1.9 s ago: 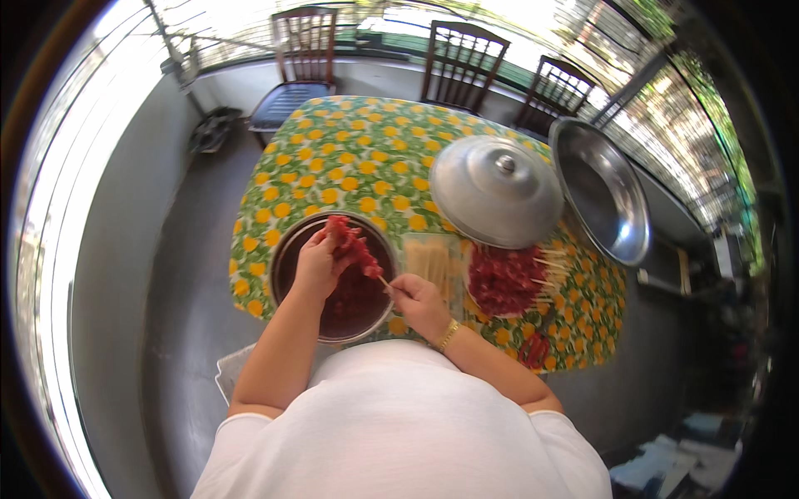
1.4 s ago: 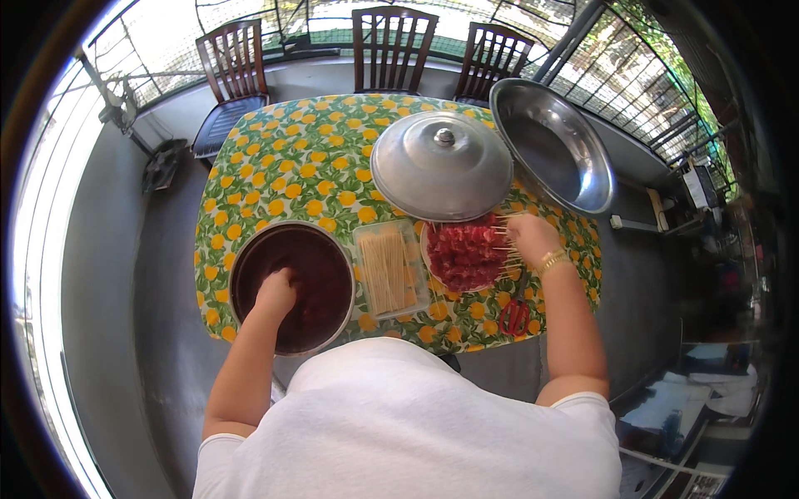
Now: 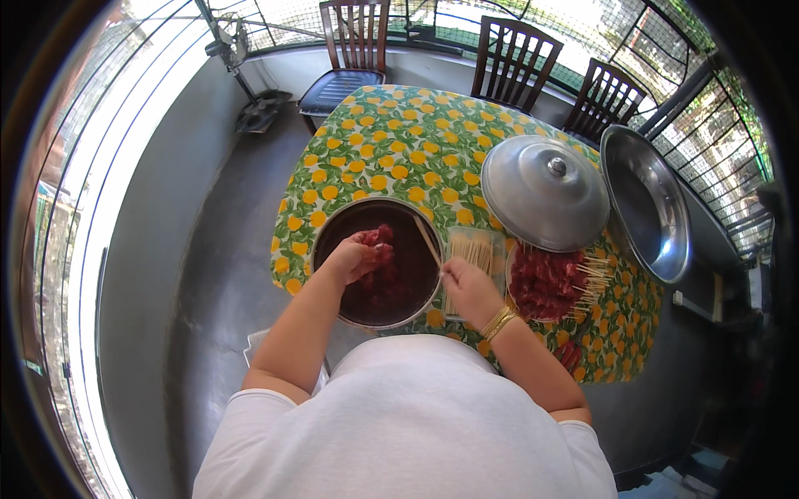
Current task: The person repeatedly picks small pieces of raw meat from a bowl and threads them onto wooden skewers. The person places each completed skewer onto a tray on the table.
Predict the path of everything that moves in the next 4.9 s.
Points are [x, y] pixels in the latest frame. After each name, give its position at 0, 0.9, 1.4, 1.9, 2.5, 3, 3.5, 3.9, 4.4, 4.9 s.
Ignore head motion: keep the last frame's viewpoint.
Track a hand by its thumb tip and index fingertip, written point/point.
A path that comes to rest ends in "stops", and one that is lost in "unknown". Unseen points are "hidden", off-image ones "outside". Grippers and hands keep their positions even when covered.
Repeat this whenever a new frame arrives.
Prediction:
wooden skewer: [428, 245] [411, 262] [410, 256] [409, 260] [408, 254] [409, 244] [400, 250] [401, 250] [407, 242] [406, 243]
small piece of raw meat: [378, 237] [391, 237] [394, 231] [394, 234] [404, 237] [395, 228] [389, 234] [392, 232] [400, 236] [401, 237]
small piece of raw meat: hidden [366, 223] [373, 222] [379, 220] [376, 218] [366, 213] [367, 206] [368, 206] [375, 216] [367, 207]
left hand: [378, 250]/[380, 236] [389, 231]/[373, 220] [391, 223]/[387, 217] [393, 228]/[384, 219] [393, 221]/[387, 215] [372, 219]/[373, 209] [369, 210]/[374, 200] [379, 213]/[375, 200] [391, 221]/[391, 209] [377, 215]/[372, 203]
right hand: [445, 273]/[448, 274] [429, 286]/[429, 286] [429, 282]/[430, 283] [428, 283]/[429, 284] [421, 273]/[419, 276] [428, 267]/[424, 270] [423, 275]/[422, 275] [422, 275]/[422, 274] [424, 268]/[420, 270] [427, 269]/[425, 270]

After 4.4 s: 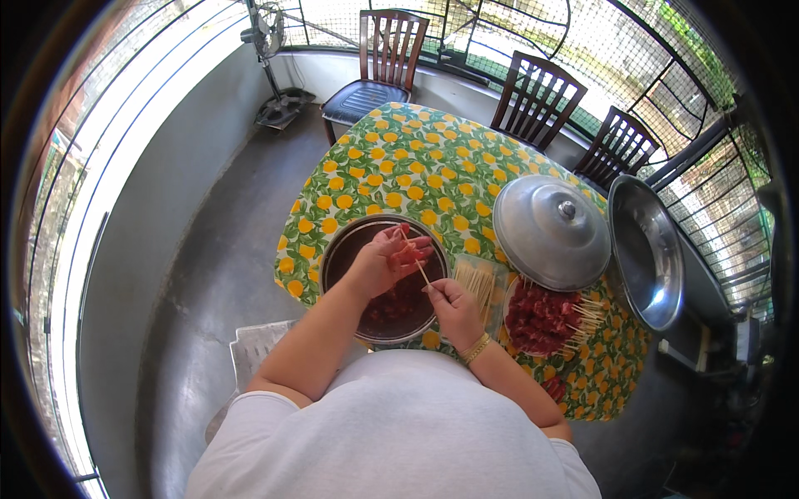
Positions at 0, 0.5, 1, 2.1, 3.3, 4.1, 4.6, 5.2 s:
small piece of raw meat: [391, 232] [383, 223] [389, 228] [397, 238] [396, 233] [404, 234] [407, 234] [413, 250]
left hand: [407, 240]/[406, 228] [393, 232]/[389, 220] [394, 227]/[387, 211] [396, 236]/[387, 225] [385, 225]/[387, 220] [391, 225]/[398, 221] [399, 226]/[404, 229] [404, 236]/[409, 237]

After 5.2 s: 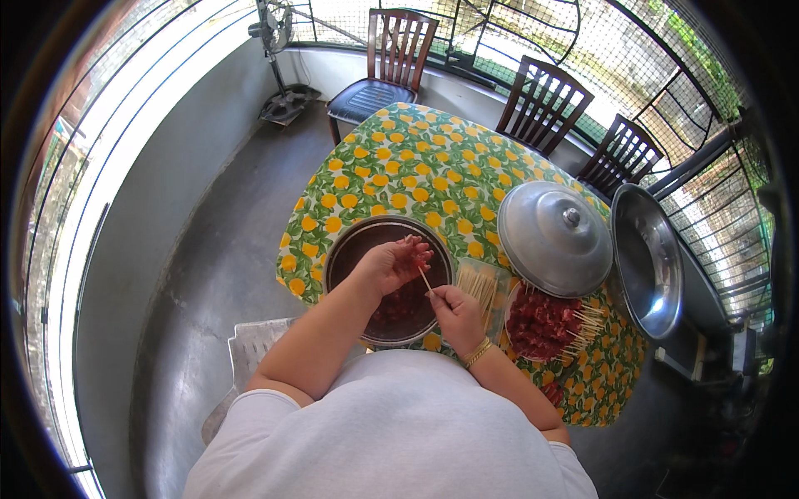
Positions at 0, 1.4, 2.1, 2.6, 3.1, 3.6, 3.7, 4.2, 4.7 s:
wooden skewer: [421, 268] [426, 270] [413, 283] [415, 283] [417, 285] [416, 280] stops
small piece of raw meat: [421, 262] [432, 283] [422, 297] stops
small piece of raw meat: [418, 252] [430, 275] [418, 289] [420, 289] [421, 290] [421, 286] stops
piece of raw red meat: hidden [401, 268] [387, 249] [394, 247] [393, 257] [396, 249] [395, 246] [401, 250] [406, 253]
left hand: [409, 238]/[415, 239] [405, 271]/[406, 264] [391, 243]/[386, 236] [397, 241]/[393, 239] [393, 244]/[394, 241] [392, 235]/[396, 240] stops
right hand: [432, 297]/[430, 296] [440, 303]/[438, 305] [434, 315]/[434, 315] [435, 314]/[435, 314] [439, 314]/[439, 313] [438, 312]/[438, 312] [437, 312]/[437, 312] [432, 314]/[434, 313] [430, 311]/[430, 311]

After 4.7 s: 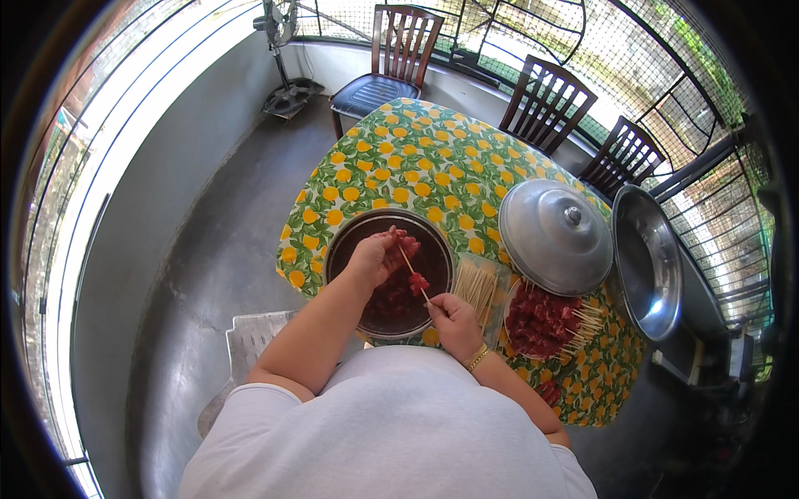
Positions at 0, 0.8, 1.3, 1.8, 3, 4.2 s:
wooden skewer: [412, 272] [422, 260] [425, 266] [434, 272] [416, 273] [420, 269]
small piece of raw meat: [419, 287] [427, 271] [431, 277] [439, 285] [426, 289] [429, 284]
small piece of raw meat: [416, 279] [423, 265] [427, 271] [435, 279] [422, 283] [425, 277]
piece of raw red meat: [407, 247] [419, 257] [424, 264] [432, 271] [417, 276] [420, 269]
piece of raw red meat: hidden hidden hidden [408, 261] [400, 238] [407, 239]
left hand: [395, 228]/[403, 233] [391, 253]/[395, 244] [417, 297]/[423, 281] [410, 275]/[414, 268] [394, 226]/[397, 229] [395, 219]/[405, 223]
right hand: [429, 305]/[429, 305] [439, 290]/[435, 293] [442, 295]/[438, 298] [449, 306]/[446, 308] [439, 310]/[438, 310] [440, 306]/[439, 306]

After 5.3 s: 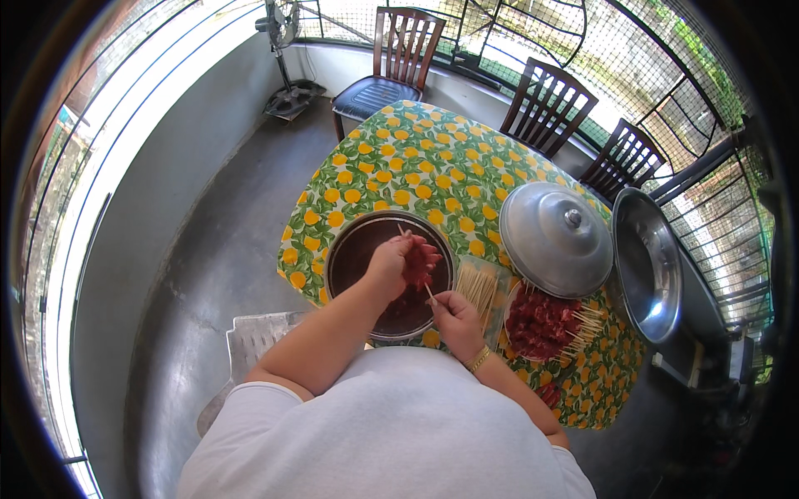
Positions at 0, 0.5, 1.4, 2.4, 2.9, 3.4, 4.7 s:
small piece of raw meat: hidden hidden [430, 280] [422, 292] stops
small piece of raw meat: hidden hidden [427, 273] [419, 286] stops
piece of raw red meat: hidden hidden [425, 266] [415, 278] stops
piece of raw red meat: [418, 254] [411, 249] [423, 256] [411, 270] stops
piece of raw red meat: hidden hidden hidden [384, 231] [393, 234] [402, 241] [406, 237]
left hand: [408, 231]/[419, 240] [400, 226]/[411, 243] [386, 296]/[394, 287] [386, 229]/[391, 231] [391, 228]/[394, 228] [398, 234]/[401, 233] [393, 223]/[404, 226]

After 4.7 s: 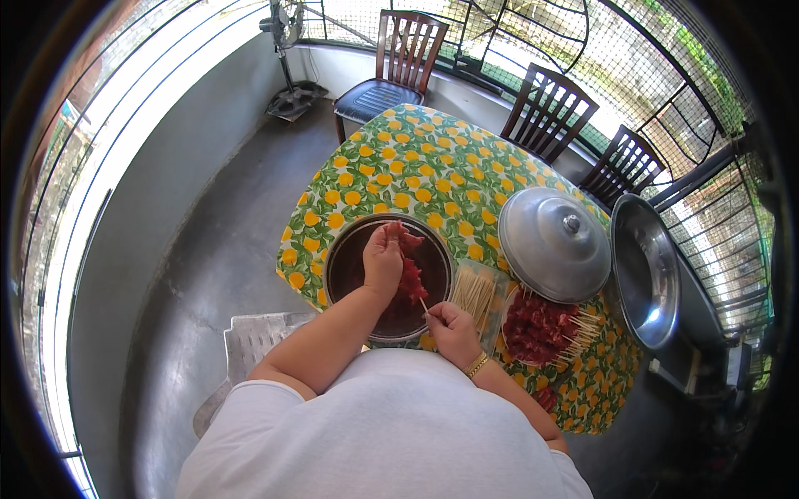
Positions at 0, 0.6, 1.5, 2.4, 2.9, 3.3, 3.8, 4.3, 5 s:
wooden skewer: [411, 277] [414, 277] [413, 276] [426, 272] [432, 269] [436, 270] [422, 275] stops
small piece of raw meat: [417, 294] [420, 293] [420, 294] [431, 285] [436, 280] [440, 282] [430, 290] stops
small piece of raw meat: [413, 287] [417, 287] [416, 287] [428, 278] [434, 274] [438, 275] [427, 284] stops
piece of raw red meat: [411, 279] [414, 279] [414, 280] [425, 271] [431, 269] [436, 269] [423, 278] stops
piece of raw red meat: [408, 269] [411, 270] [410, 271] [421, 263] [427, 260] [431, 262] [418, 270] stops
piece of raw red meat: [406, 240] [410, 252] [410, 255] [418, 253] [423, 249] [427, 250] [410, 259] stops
piece of raw red meat: hidden hidden hidden hidden hidden [403, 275] [391, 248] stops
left hand: [393, 225]/[403, 228] [396, 234]/[406, 240] [397, 235]/[407, 241] [405, 238]/[405, 243] [405, 300]/[415, 295] [406, 280]/[411, 272] [391, 235]/[397, 241] [395, 236]/[398, 239] [391, 245]/[399, 247]
right hand: [427, 317]/[426, 318] [428, 315]/[427, 316] [428, 315]/[427, 318] [439, 306]/[439, 308] [446, 301]/[438, 305] [450, 303]/[440, 305] [445, 311]/[441, 313] [448, 311]/[449, 309] [458, 314]/[454, 308]

